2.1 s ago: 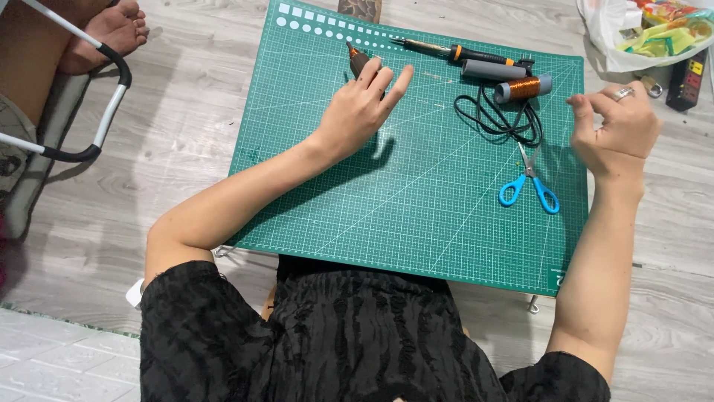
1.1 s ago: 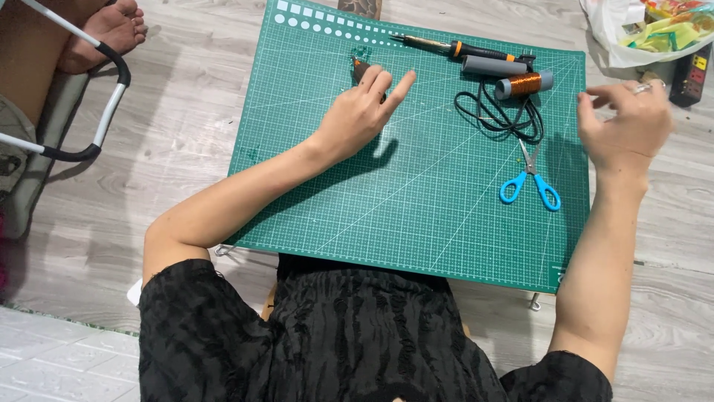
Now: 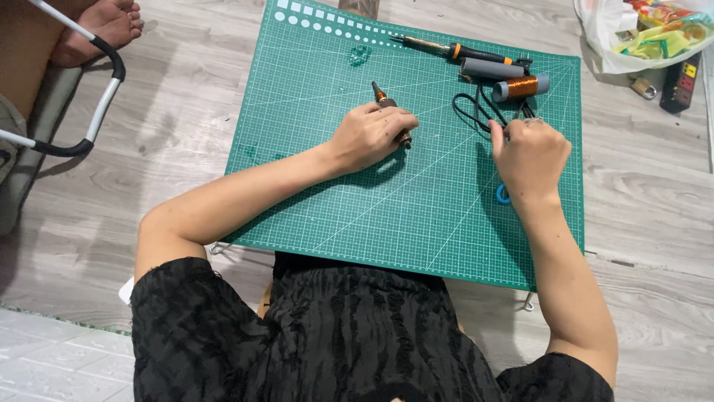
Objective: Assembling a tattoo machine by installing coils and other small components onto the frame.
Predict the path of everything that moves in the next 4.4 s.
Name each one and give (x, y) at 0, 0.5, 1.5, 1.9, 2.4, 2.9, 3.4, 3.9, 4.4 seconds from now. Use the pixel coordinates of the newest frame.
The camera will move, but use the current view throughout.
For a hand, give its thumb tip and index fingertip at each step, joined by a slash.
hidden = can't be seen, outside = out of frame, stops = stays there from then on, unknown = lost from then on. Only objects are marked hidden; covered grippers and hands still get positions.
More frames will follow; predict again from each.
dark rod-shaped tattoo machine part with copper windings: (392, 114) (398, 134) (402, 140) (398, 138) (400, 140) (406, 139) stops
left hand: (404, 127)/(414, 123) (410, 148)/(415, 141) (413, 156)/(419, 146) (409, 157)/(417, 148) (409, 158)/(417, 148) (417, 159)/(424, 149) (422, 156)/(429, 145) (423, 154)/(428, 144) (416, 150)/(423, 135)
right hand: (498, 121)/(514, 138) (433, 152)/(429, 143) (568, 61)/(579, 40) (538, 66)/(521, 49) (532, 57)/(526, 52) (542, 63)/(533, 58) (541, 60)/(532, 55) (539, 58)/(527, 53) (561, 45)/(552, 44)

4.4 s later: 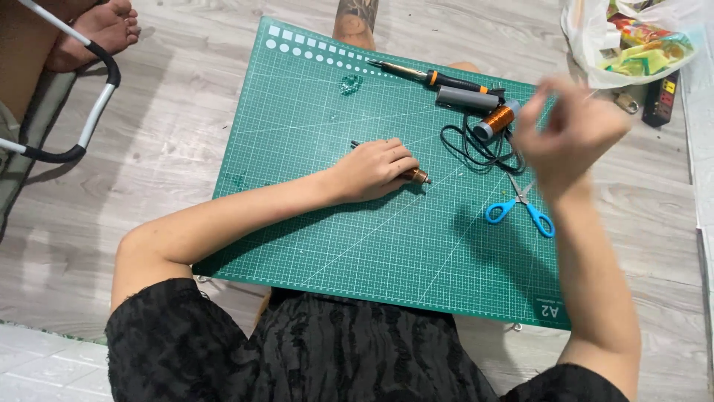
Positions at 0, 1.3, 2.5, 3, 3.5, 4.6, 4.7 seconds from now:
dark rod-shaped tattoo machine part with copper windings: (399, 168) (410, 176) (400, 151) (403, 152) (409, 180) (400, 151) (400, 151)
left hand: (408, 179)/(415, 165) (420, 189)/(423, 164) (412, 161)/(405, 142) (416, 165)/(415, 142) (420, 194)/(413, 170) (408, 158)/(406, 140) (409, 158)/(407, 139)
right hand: (550, 89)/(541, 88) (426, 173)/(422, 173) (426, 165)/(414, 164) (437, 159)/(428, 162) (426, 157)/(427, 159) stops

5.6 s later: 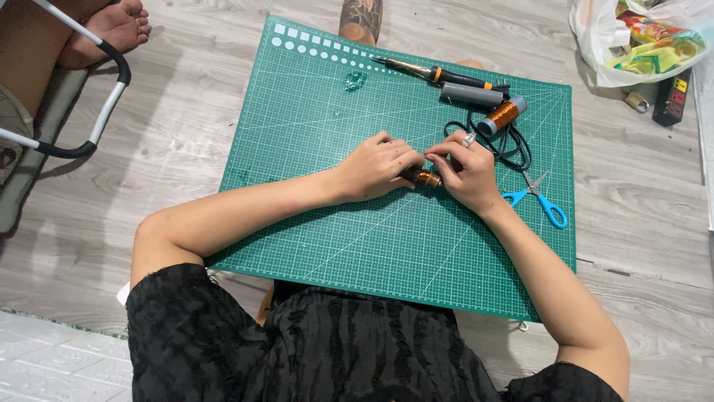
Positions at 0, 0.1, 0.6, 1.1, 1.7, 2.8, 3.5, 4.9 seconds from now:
dark rod-shaped tattoo machine part with copper windings: (412, 173) (410, 172) (407, 162) (402, 149) (414, 169) (408, 164) (407, 149) (398, 141)
left hand: (416, 187)/(417, 162) (418, 185)/(417, 160) (416, 168)/(414, 153) (413, 156)/(410, 140) (420, 177)/(424, 164) (416, 171)/(416, 153) (415, 155)/(413, 145) (411, 147)/(409, 132)

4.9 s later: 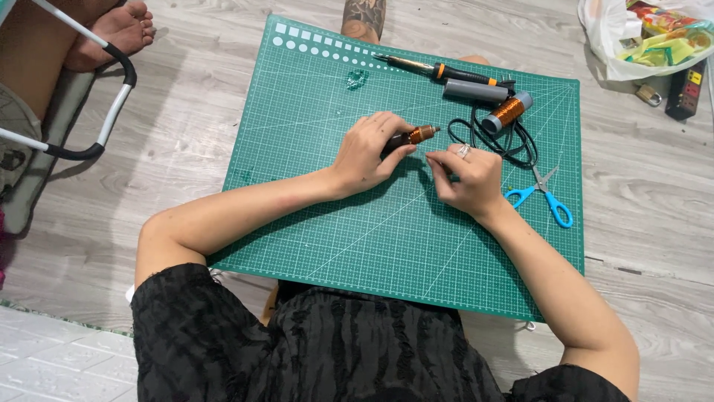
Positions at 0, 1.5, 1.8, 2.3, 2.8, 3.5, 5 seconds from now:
dark rod-shaped tattoo machine part with copper windings: (402, 140) (404, 144) (406, 145) (420, 169) (414, 169) (414, 166) (417, 175)
left hand: (415, 146)/(413, 131) (415, 150)/(413, 137) (417, 151)/(416, 140) (429, 175)/(428, 163) (426, 183)/(425, 158) (424, 175)/(420, 154) (427, 187)/(429, 168)

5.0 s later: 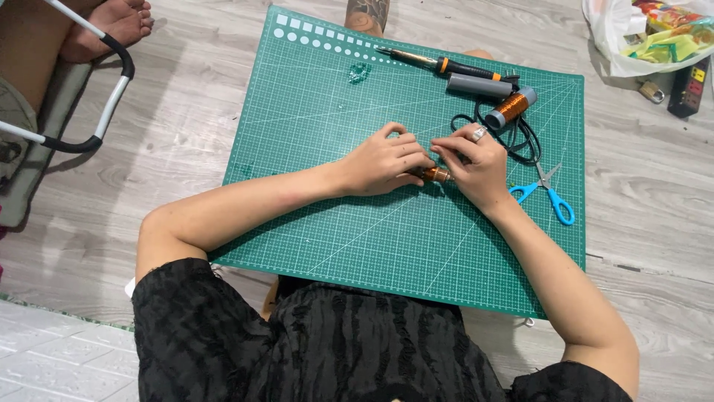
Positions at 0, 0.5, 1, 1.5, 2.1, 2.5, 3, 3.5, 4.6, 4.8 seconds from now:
dark rod-shaped tattoo machine part with copper windings: (418, 171) (410, 160) (413, 154) (416, 156) (417, 177) (412, 193) (397, 187) (396, 195) (396, 209) (394, 209)
left hand: (429, 182)/(430, 163) (427, 174)/(427, 142) (426, 158)/(421, 147) (421, 158)/(417, 150) (422, 180)/(422, 172) (422, 215)/(423, 187) (411, 204)/(419, 181) (426, 200)/(417, 197) (403, 254)/(398, 240) (403, 252)/(399, 236)
right hand: (435, 144)/(434, 142) (429, 149)/(432, 153) (428, 152)/(431, 154) (430, 151)/(429, 150) (441, 159)/(443, 162) (455, 158)/(442, 161) (449, 159)/(437, 164) (447, 155)/(436, 164) (409, 179)/(409, 138) (424, 162)/(436, 131)

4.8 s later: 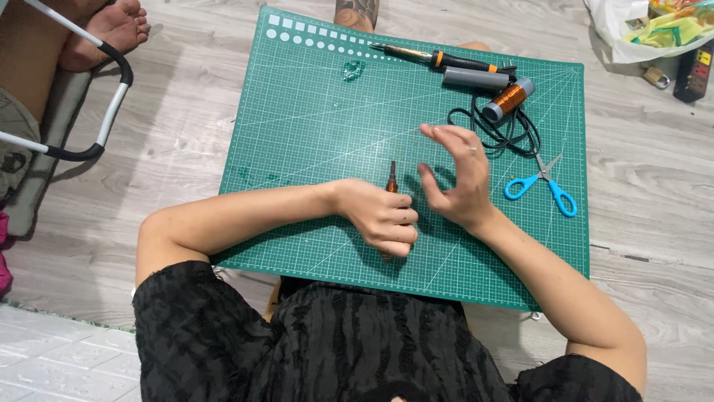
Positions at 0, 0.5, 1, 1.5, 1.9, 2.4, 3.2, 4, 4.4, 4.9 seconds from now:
dark rod-shaped tattoo machine part with copper windings: (390, 208) (392, 208) (398, 208) (397, 206) (396, 203) (382, 157) (377, 147) (386, 155) (401, 154) (404, 146)
small copper coil: (392, 186) (394, 186) (401, 190) (414, 118) (460, 90) stops
left hand: (401, 251)/(397, 235) (404, 249)/(399, 235) (407, 249)/(400, 236) (414, 235)/(400, 235) (416, 236)/(401, 231) (418, 156)/(406, 147) (403, 139)/(398, 136) (407, 167)/(405, 154) (412, 161)/(406, 142) (414, 147)/(406, 141)
right hand: (420, 160)/(430, 128) (464, 137)/(452, 130) (510, 156)/(442, 134) (461, 132)/(498, 90) (458, 134)/(486, 95) (489, 120)/(496, 88) (420, 153)/(405, 138) (428, 148)/(427, 148) (422, 150)/(423, 150) (424, 154)/(416, 146)

